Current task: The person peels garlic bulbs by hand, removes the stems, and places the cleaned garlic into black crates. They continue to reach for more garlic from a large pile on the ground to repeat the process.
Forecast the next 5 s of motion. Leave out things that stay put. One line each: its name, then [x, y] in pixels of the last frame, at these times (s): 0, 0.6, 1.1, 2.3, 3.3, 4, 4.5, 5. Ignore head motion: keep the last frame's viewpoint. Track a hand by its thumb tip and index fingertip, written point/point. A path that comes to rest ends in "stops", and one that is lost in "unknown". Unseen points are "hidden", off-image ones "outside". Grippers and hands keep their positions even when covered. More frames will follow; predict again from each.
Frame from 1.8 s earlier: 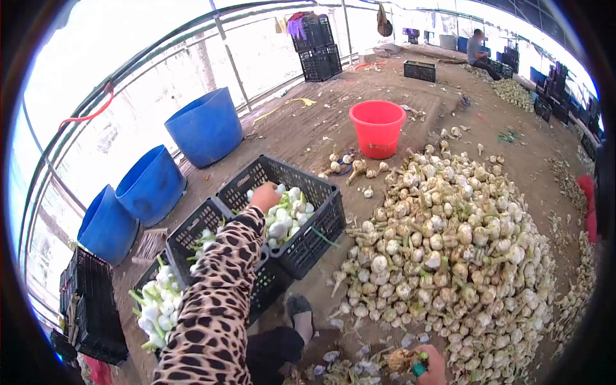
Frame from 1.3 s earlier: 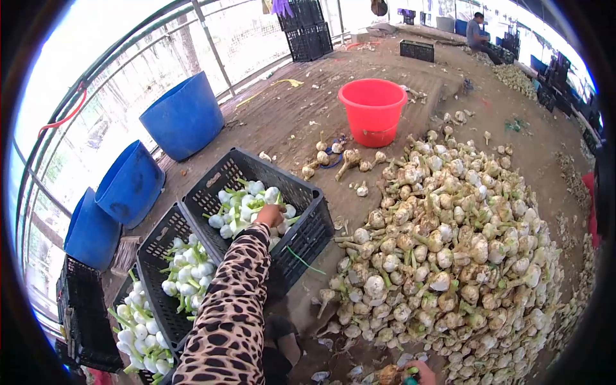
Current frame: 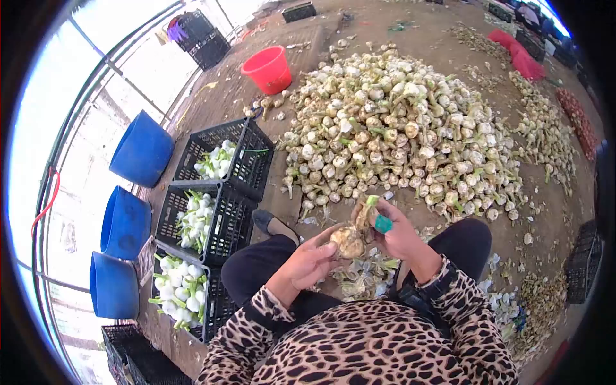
garlic bulb with green stem: [347, 242] [345, 234] [334, 233] [350, 241] [356, 258] [337, 235] [252, 220] [220, 235]
left hand: [335, 243]/[346, 227] [351, 250]/[337, 228] [338, 244]/[328, 223] [344, 244]/[350, 239] [345, 247]/[352, 246] [343, 251]/[336, 221] [251, 222]/[257, 214] [211, 234]/[223, 226]
right hand: [369, 212]/[360, 206] [353, 228]/[353, 234] [348, 228]/[350, 227] [394, 212]/[404, 196] [379, 231]/[380, 223] [349, 238]/[349, 228] [349, 256]/[346, 251] [353, 264]/[354, 260]

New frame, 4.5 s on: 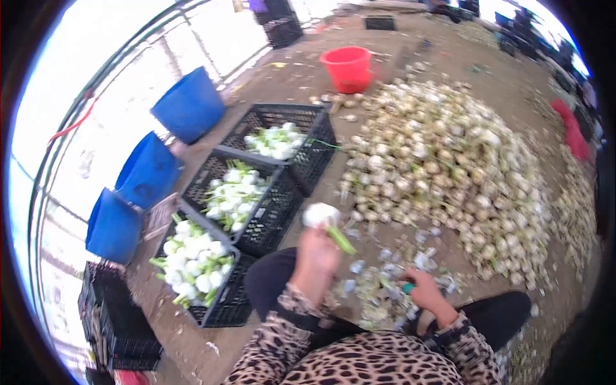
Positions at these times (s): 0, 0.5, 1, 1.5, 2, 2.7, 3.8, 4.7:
garlic bulb with green stem: [321, 218] [280, 225] hidden hidden hidden hidden hidden hidden
garlic bulb with green stem: hidden hidden hidden [418, 208] [409, 204] [409, 257] [404, 249] [405, 249]
left hand: [321, 221]/[327, 214] [270, 220]/[287, 215] [315, 183]/[327, 180] [396, 255]/[397, 253] [390, 254]/[389, 246] [415, 278]/[402, 243] [402, 247]/[407, 240] [397, 243]/[407, 240]
right hand: [405, 284]/[403, 278] [401, 293]/[402, 289] [406, 294]/[403, 291] [419, 215]/[428, 207] [423, 204]/[424, 205] [421, 253]/[415, 261] [423, 259]/[427, 251] [426, 258]/[426, 248]

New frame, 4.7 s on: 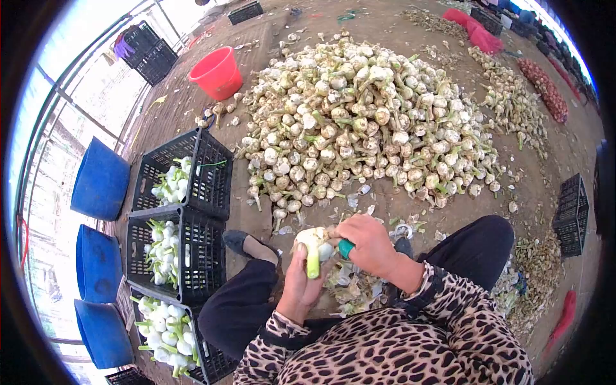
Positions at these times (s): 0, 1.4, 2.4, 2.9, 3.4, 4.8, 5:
garlic bulb with green stem: [314, 244] [334, 255] [319, 255] [321, 255] [269, 231] hidden hidden
small garlic bulb with pale stem: hidden hidden hidden hidden hidden [322, 189] [316, 234]
left hand: [301, 243]/[315, 231] [314, 248]/[331, 242] [330, 263]/[318, 241] [329, 275]/[314, 233] [274, 237]/[273, 223] [310, 232]/[310, 224] [317, 237]/[315, 223]
right hand: [342, 242]/[337, 232] [353, 225]/[352, 218] [345, 255]/[342, 249] [360, 232]/[354, 222] [348, 257]/[342, 252] [327, 183]/[327, 179] [324, 229]/[320, 219]

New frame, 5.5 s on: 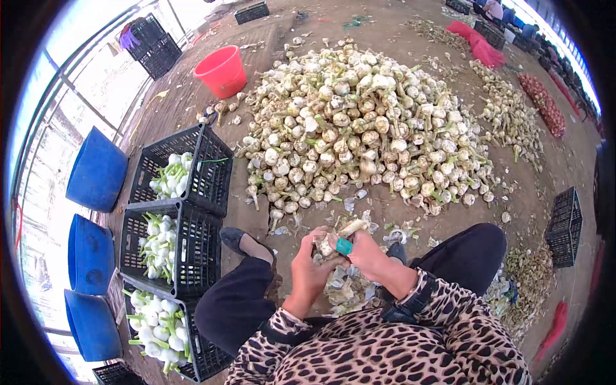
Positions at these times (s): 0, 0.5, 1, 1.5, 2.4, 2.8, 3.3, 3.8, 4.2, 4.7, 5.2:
small garlic bulb with pale stem: [326, 244] [324, 245] [324, 242] [326, 242] [330, 252] [326, 239] [324, 249] [329, 245] [335, 255] [315, 243] [335, 262]
left hand: [341, 259]/[322, 231] [334, 257]/[313, 229] [335, 255]/[314, 229] [329, 250]/[318, 231] [321, 250]/[331, 235] [318, 239]/[325, 228] [305, 237]/[327, 237] [323, 245]/[325, 230] [322, 259]/[331, 236] [311, 246]/[316, 231] [332, 262]/[336, 245]
right hand: [331, 237]/[328, 237] [334, 241]/[334, 235] [336, 240]/[336, 236] [348, 226]/[345, 215] [375, 200]/[377, 194] [334, 245]/[337, 229] [332, 247]/[334, 238] [340, 239]/[337, 235] [366, 203]/[365, 195] [335, 246]/[332, 233] [351, 224]/[349, 216]

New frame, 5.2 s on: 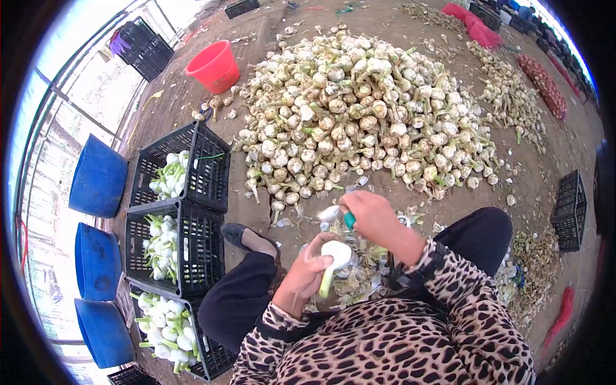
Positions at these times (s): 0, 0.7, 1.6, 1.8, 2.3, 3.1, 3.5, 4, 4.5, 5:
small garlic bulb with pale stem: [335, 255] [319, 243] hidden hidden hidden hidden hidden hidden hidden hidden
garlic bulb with long green stem: hidden hidden [373, 229] [370, 226] [325, 223] [323, 234] stops
left hand: [331, 256]/[336, 236] [328, 253]/[313, 229] [213, 234]/[226, 225] [282, 224]/[290, 219] [318, 232]/[314, 213] [331, 250]/[314, 220] [313, 236]/[312, 219] [318, 240]/[314, 221] [314, 236]/[318, 222] [313, 242]/[325, 224]
right hand: [350, 214]/[348, 206] [344, 239]/[335, 234] [378, 245]/[378, 238] [378, 234]/[376, 220] [339, 221]/[326, 211] [335, 230]/[334, 223] [336, 225]/[335, 214] [337, 228]/[336, 224] [340, 227]/[338, 224] [359, 194]/[356, 190]

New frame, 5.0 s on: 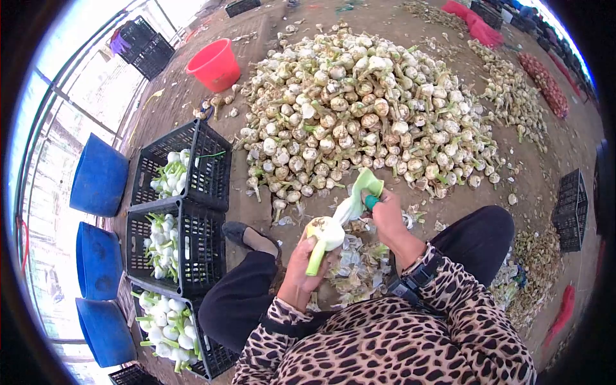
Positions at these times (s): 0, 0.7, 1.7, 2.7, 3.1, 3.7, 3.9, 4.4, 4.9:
garlic bulb with long green stem: [325, 234] [312, 234] [325, 237] [330, 239] [324, 239] [309, 237] [280, 234] [145, 234] hidden
left hand: [315, 241]/[327, 223] [299, 233]/[314, 223] [310, 236]/[328, 228] [335, 255]/[317, 219] [333, 252]/[309, 219] [326, 247]/[301, 221] [279, 232]/[284, 224] [151, 245]/[164, 227] [175, 206]/[176, 199]
right hand: [361, 192]/[358, 188] [340, 235]/[336, 216] [350, 225]/[349, 215] [341, 236]/[338, 220] [339, 242]/[339, 227] [347, 239]/[340, 236] [354, 267]/[344, 266] [356, 264]/[345, 262] [358, 253]/[351, 251]

